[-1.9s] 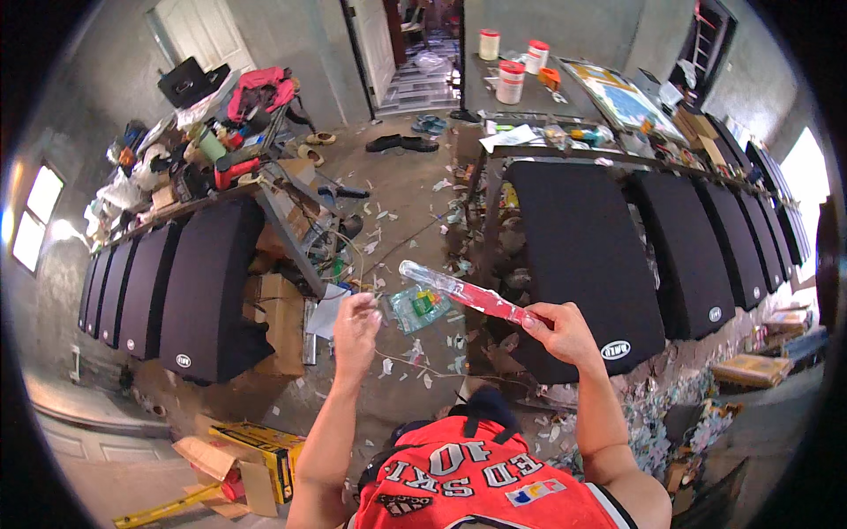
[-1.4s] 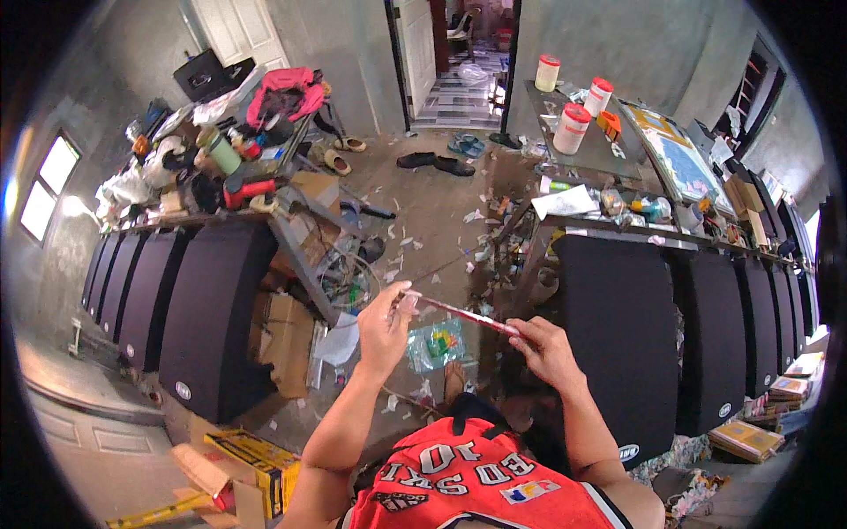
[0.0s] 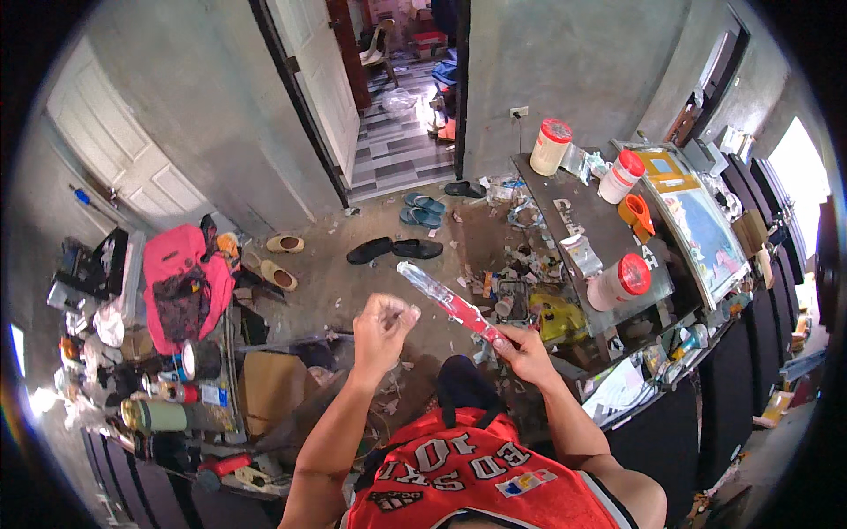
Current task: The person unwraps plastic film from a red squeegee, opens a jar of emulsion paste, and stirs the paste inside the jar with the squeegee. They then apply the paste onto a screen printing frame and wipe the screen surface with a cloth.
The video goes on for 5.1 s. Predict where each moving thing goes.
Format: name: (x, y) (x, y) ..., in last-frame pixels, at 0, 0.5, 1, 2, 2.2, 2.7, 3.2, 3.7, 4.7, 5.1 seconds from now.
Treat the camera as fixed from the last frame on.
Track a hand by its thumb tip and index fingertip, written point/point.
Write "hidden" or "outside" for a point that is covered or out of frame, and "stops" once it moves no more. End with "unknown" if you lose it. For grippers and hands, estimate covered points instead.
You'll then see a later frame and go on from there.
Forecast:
red squeegee (long flat spatula): (457, 307) (458, 208) (480, 146) (508, 100) (520, 87) (561, 94) (582, 89) (601, 87) (628, 93) (642, 108)
clear plastic film: (423, 282) (439, 189) (469, 131) (512, 88) (524, 78) (568, 88) (588, 84) (606, 82) (633, 90) (645, 101)
left hand: (411, 310)/(404, 306) (426, 162)/(429, 167) (458, 103)/(463, 107) (498, 87)/(497, 85) (521, 70)/(526, 59) (571, 78)/(571, 77) (589, 75)/(593, 81) (608, 70)/(614, 76) (641, 85)/(640, 89) (649, 95)/(644, 95)
right hand: (493, 341)/(487, 331) (481, 245)/(481, 244) (490, 187)/(490, 187) (500, 113)/(499, 119) (510, 108)/(507, 113) (549, 106)/(548, 112) (567, 102)/(576, 105) (587, 105)/(600, 101) (613, 96)/(616, 100) (633, 110)/(637, 111)

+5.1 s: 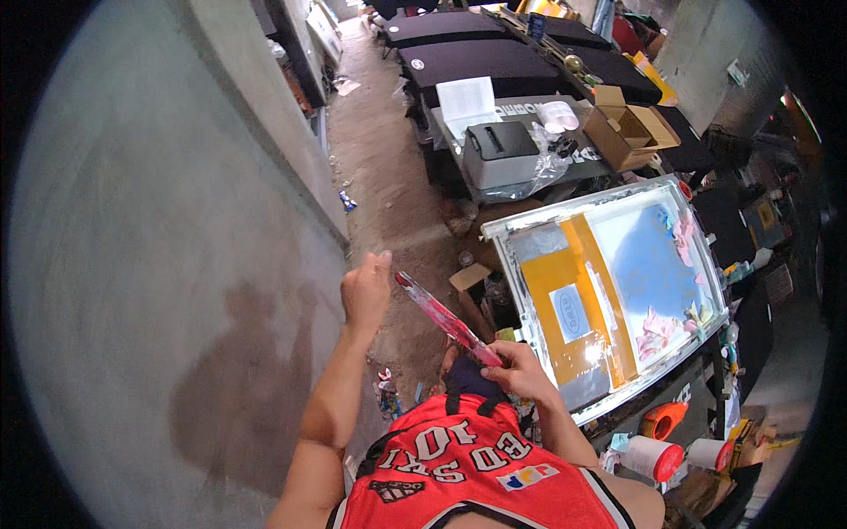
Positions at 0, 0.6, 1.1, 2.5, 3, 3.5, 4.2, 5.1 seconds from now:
red squeegee (long flat spatula): (447, 320) (498, 256) (513, 264) (469, 241) (467, 253) (455, 274) (475, 270) (481, 240)
clear plastic film: (421, 296) (475, 231) (488, 248) (463, 210) (461, 223) (442, 251) (464, 244) (476, 229)
left hand: (386, 258)/(379, 269) (460, 219)/(464, 207) (475, 220)/(464, 220) (458, 200)/(457, 200) (455, 217)/(469, 201) (451, 231)/(441, 225) (452, 214)/(455, 210) (470, 245)/(469, 254)
right hand: (480, 372)/(482, 362) (522, 308)/(519, 293) (547, 307)/(540, 288) (463, 301)/(477, 280) (460, 316)/(471, 301) (464, 325)/(469, 305) (485, 325)/(491, 314) (476, 290)/(481, 291)

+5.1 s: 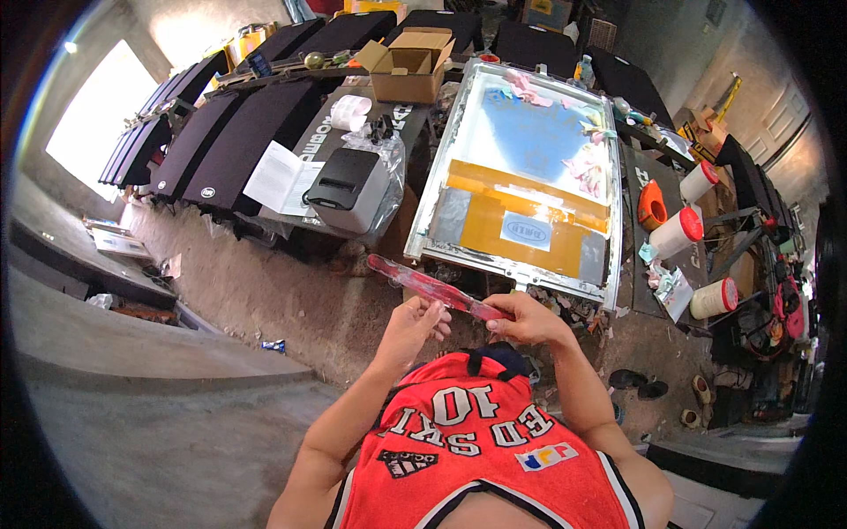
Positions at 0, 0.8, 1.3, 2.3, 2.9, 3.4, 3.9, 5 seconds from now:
red squeegee (long flat spatula): (439, 290) (417, 290) (436, 286) (633, 299) (673, 328) (674, 312) (672, 305) (669, 290)
clear plastic film: (426, 287) (420, 298) (409, 325) hidden hidden hidden hidden hidden
small pale green cloth scrap: hidden hidden hidden (645, 242) (645, 242) (645, 242) (645, 242) (659, 263)
left hand: (438, 303)/(442, 308) (425, 314)/(426, 313) (411, 318)/(418, 313) (575, 345)/(587, 337) (626, 282)/(634, 263) (619, 290)/(628, 278) (618, 274)/(631, 266) (657, 273)/(656, 269)
right hand: (485, 326)/(484, 320) (470, 329)/(458, 316) (490, 315)/(456, 326) (647, 344)/(617, 336) (679, 363)/(660, 356) (680, 343)/(661, 340) (678, 336)/(660, 332) (672, 317)/(658, 308)

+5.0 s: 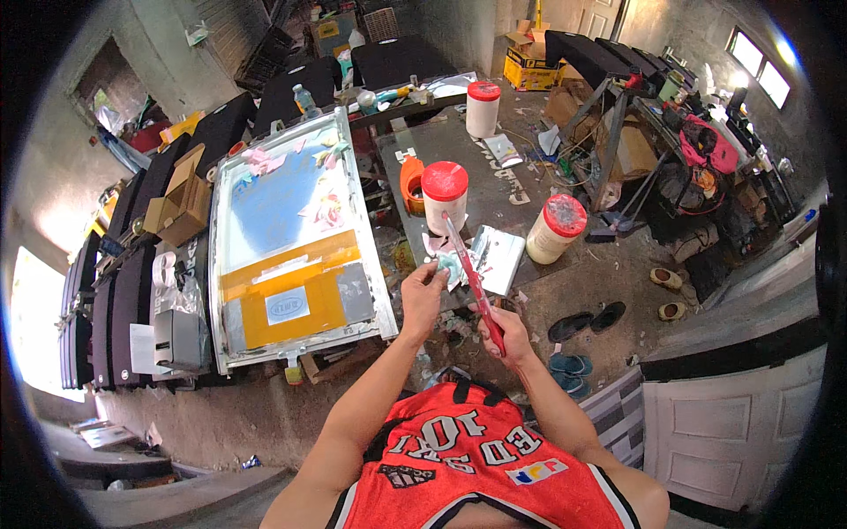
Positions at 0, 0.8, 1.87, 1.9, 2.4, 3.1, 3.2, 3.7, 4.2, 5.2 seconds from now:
red squeegee (long flat spatula): (474, 280) (450, 278) (440, 291) (443, 293) (448, 295) (418, 307) (427, 296) (430, 314) (455, 302) (442, 330)
small pale green cloth scrap: (433, 264) (438, 289) (421, 283) (424, 283) (432, 296) (396, 286) (421, 307) (403, 266) (440, 277) (417, 263)
left hand: (446, 271)/(447, 266) (446, 285)/(445, 288) (420, 278)/(418, 279) (419, 278)/(418, 277) (437, 295)/(438, 295) (398, 279)/(398, 290) (426, 300)/(423, 313) (400, 256)/(403, 277) (439, 272)/(444, 293) (408, 250)/(416, 273)
right hand: (493, 309)/(472, 307) (467, 329)/(473, 304) (464, 334)/(455, 320) (466, 333)/(452, 324) (476, 325)/(448, 331) (447, 344)/(425, 354) (458, 329)/(433, 340) (457, 351)/(435, 363) (476, 344)/(454, 356) (464, 367)/(442, 380)

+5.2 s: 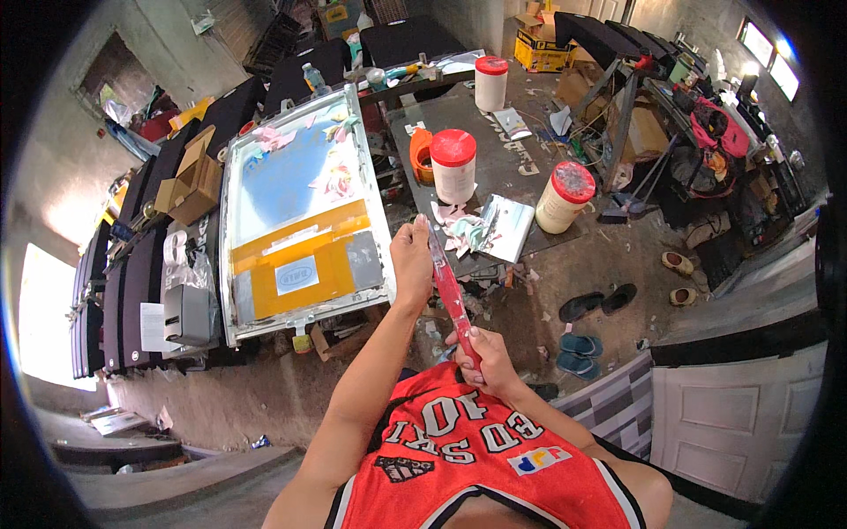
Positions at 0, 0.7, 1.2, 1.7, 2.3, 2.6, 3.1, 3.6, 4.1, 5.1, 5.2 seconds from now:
red squeegee (long flat spatula): (450, 294) (450, 269) (435, 279) (446, 269) (441, 262) (425, 290) (431, 288) (446, 267) (469, 282) (452, 303) (457, 288)
small pale green cloth scrap: (425, 225) (431, 257) (406, 246) (414, 240) (426, 252) (399, 241) (405, 244) (425, 245) (415, 220) (433, 245) (438, 245)
left hand: (416, 214)/(424, 237) (432, 253)/(440, 241) (404, 239)/(415, 237) (413, 235)/(421, 240) (419, 251)/(429, 252) (378, 225)/(397, 235) (389, 235)/(411, 242) (427, 243)/(443, 257) (406, 214)/(422, 218) (421, 226)/(433, 241) (432, 238)/(444, 246)
right hand: (472, 331)/(450, 344) (468, 328)/(466, 319) (454, 336)/(459, 316) (465, 327)/(473, 304) (462, 319)/(463, 298) (444, 341)/(448, 319) (449, 335)/(453, 312) (459, 319)/(462, 299) (494, 312)/(462, 319) (471, 328)/(447, 336) (479, 319)/(456, 331)

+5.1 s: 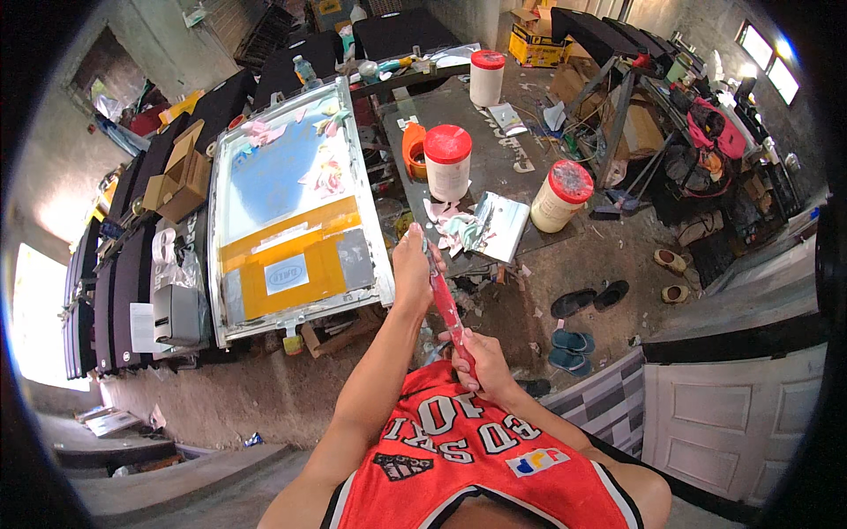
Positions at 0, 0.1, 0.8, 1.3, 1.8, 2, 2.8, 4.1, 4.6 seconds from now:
red squeegee (long flat spatula): (446, 304) (451, 289) (456, 292) (478, 282) (446, 297) (449, 285) (486, 311) (310, 385) (270, 387)
small pale green cloth scrap: (426, 245) (432, 245) (412, 225) (449, 236) (416, 237) hidden hidden hidden hidden
left hand: (414, 225)/(426, 240) (425, 237)/(438, 246) (404, 207)/(418, 223) (450, 239)/(454, 239) (412, 214)/(417, 247) (401, 224)/(411, 240) (404, 261)/(396, 280) (268, 365)/(254, 354) (230, 369)/(219, 358)
right hand: (465, 330)/(441, 338) (473, 321)/(450, 334) (481, 323)/(455, 336) (495, 307)/(473, 319) (475, 320)/(460, 342) (483, 314)/(468, 338) (523, 326)/(516, 353) (354, 391)/(372, 407) (309, 397)/(327, 410)

